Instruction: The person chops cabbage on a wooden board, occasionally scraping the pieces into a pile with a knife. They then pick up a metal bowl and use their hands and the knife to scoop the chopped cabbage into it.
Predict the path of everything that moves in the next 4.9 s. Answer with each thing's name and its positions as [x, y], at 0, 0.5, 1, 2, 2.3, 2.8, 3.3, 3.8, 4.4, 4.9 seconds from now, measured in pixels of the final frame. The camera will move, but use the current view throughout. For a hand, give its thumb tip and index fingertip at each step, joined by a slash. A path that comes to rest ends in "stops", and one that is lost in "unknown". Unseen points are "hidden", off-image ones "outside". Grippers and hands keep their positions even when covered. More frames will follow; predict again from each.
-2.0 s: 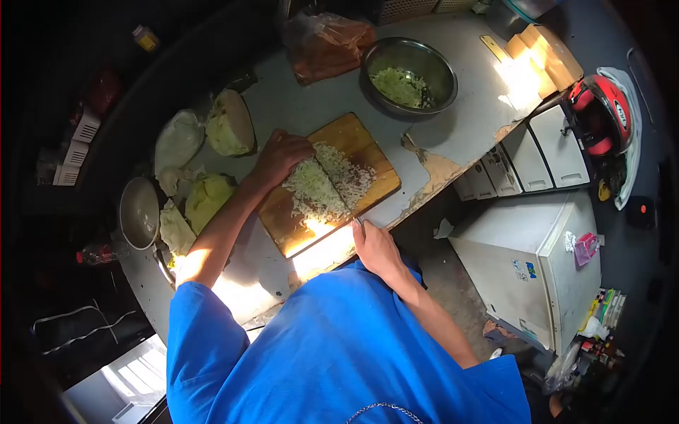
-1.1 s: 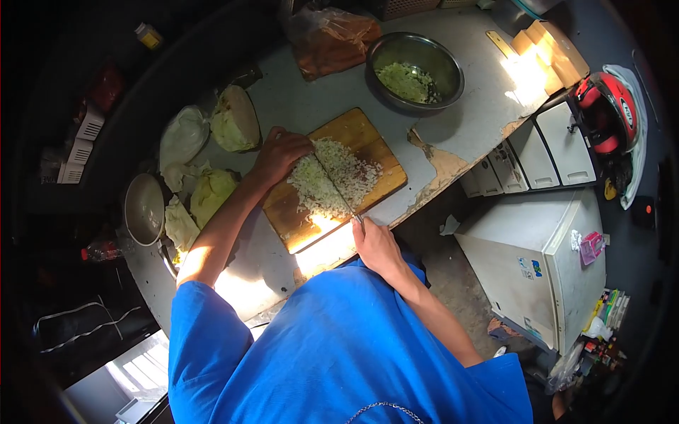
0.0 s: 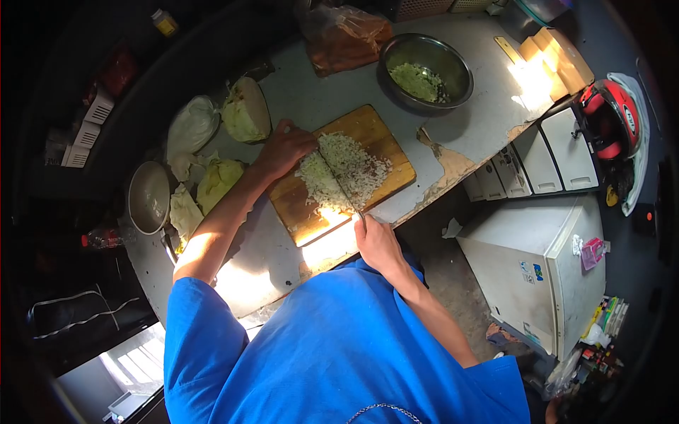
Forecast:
kitchen knife with dark blade: [342, 188] [341, 190] [336, 191] [329, 194] [324, 195] [321, 196] [318, 199] [313, 197] [348, 185] [371, 181]
left hand: [302, 150]/[317, 144] [301, 155]/[314, 149] [299, 154]/[311, 148] [289, 155]/[300, 152] [288, 158]/[300, 153] [286, 159]/[293, 158] [281, 160]/[290, 157] [274, 159]/[283, 158] [308, 173]/[301, 163] [324, 174]/[319, 174]
right hand: [357, 219]/[363, 228] [359, 222]/[364, 230] [354, 224]/[362, 232] [346, 227]/[355, 235] [342, 229]/[351, 237] [339, 231]/[348, 238] [334, 231]/[344, 237] [330, 230]/[339, 236] [371, 195]/[381, 219] [400, 190]/[416, 209]

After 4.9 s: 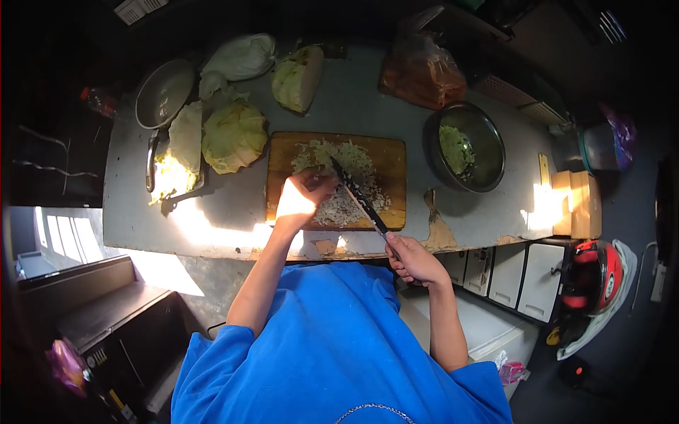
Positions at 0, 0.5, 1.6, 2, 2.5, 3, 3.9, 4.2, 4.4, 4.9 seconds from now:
kitchen knife with dark blade: [368, 210] [389, 182] [381, 187] [360, 138] [360, 143] [363, 147] stops
left hand: [333, 178]/[326, 174] [317, 162]/[306, 144] [322, 174]/[328, 159] [295, 135]/[300, 124] [299, 146]/[307, 138] [296, 151]/[307, 138] [294, 157]/[304, 143] stops
right hand: [388, 233]/[391, 257] [410, 209]/[418, 220] [415, 209]/[414, 199] [385, 151]/[387, 143] [391, 160]/[389, 152] [391, 166]/[381, 149] [380, 161]/[378, 152] stops

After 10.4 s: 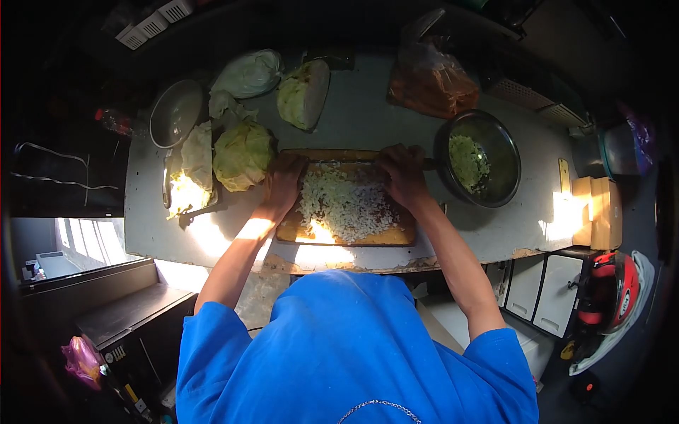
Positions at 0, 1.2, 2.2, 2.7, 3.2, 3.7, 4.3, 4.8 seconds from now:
kitchen knife with dark blade: [364, 161] [364, 162] [361, 178] [363, 185] [363, 187] [366, 186] [369, 195] [366, 202]
left hand: [302, 167]/[305, 160] [298, 166]/[303, 158] [289, 186]/[301, 174] [291, 194]/[302, 177] [294, 195]/[302, 181] [296, 205]/[302, 190] [297, 211]/[304, 196] [295, 213]/[305, 198]
right hand: [387, 174]/[379, 163] [387, 174]/[381, 166] [385, 190]/[377, 180] [384, 196]/[377, 188] [388, 197]/[380, 189] [388, 196]/[380, 187] [388, 205]/[381, 193] [387, 211]/[381, 203]

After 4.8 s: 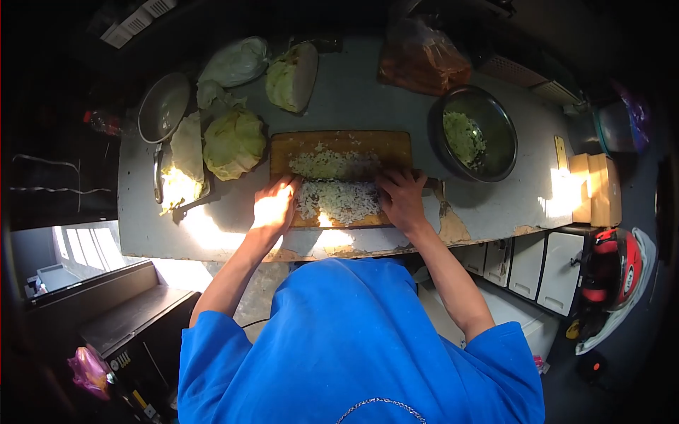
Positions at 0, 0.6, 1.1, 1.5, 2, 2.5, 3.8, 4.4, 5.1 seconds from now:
kitchen knife with dark blade: [362, 181] [359, 189] [361, 192] [372, 191] [371, 202] [374, 200] [370, 204] [373, 178] [399, 207]
left hand: [290, 197]/[299, 181] [286, 202]/[293, 188] [286, 202]/[293, 191] [295, 208]/[300, 195] [297, 210]/[302, 198] [294, 211]/[300, 196] [295, 213]/[301, 201] [387, 226]/[395, 197] [372, 202]/[355, 171]
right hand: [384, 190]/[377, 182] [379, 196]/[372, 188] [381, 202]/[372, 189] [391, 200]/[384, 189] [386, 211]/[381, 201] [390, 208]/[382, 199] [386, 208]/[381, 204] [395, 189]/[390, 191] [413, 210]/[410, 213]

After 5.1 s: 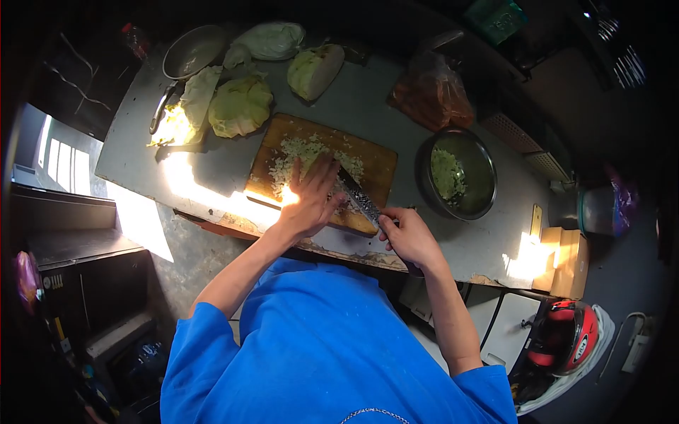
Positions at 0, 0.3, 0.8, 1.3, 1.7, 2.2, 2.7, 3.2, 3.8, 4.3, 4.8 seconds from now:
kitchen knife with dark blade: [369, 210] [375, 208] [381, 209] [369, 206] [373, 204] [367, 227] [375, 211] [365, 197] [366, 207] [349, 210] [347, 206]
pile of chopped cabbage: [314, 170] [314, 170] [314, 170] [314, 170] [314, 170] [323, 172] [335, 173] [331, 177] [336, 176] [337, 172] [331, 172]
left hand: [345, 197]/[340, 165] [342, 196]/[334, 162] [372, 231]/[380, 192] [345, 207]/[335, 172] [333, 205]/[320, 170] [331, 190]/[298, 157] [324, 168]/[308, 133] [324, 157]/[326, 127] [325, 175]/[335, 146] [342, 190]/[336, 142] [328, 168]/[331, 141]
right hand: [381, 215]/[378, 219] [387, 215]/[381, 217] [389, 213]/[382, 202] [396, 236]/[389, 221] [401, 241]/[401, 225] [375, 261]/[377, 257] [375, 238]/[376, 239] [371, 219]/[374, 222] [375, 226]/[377, 229] [348, 238]/[337, 248] [350, 231]/[354, 234]

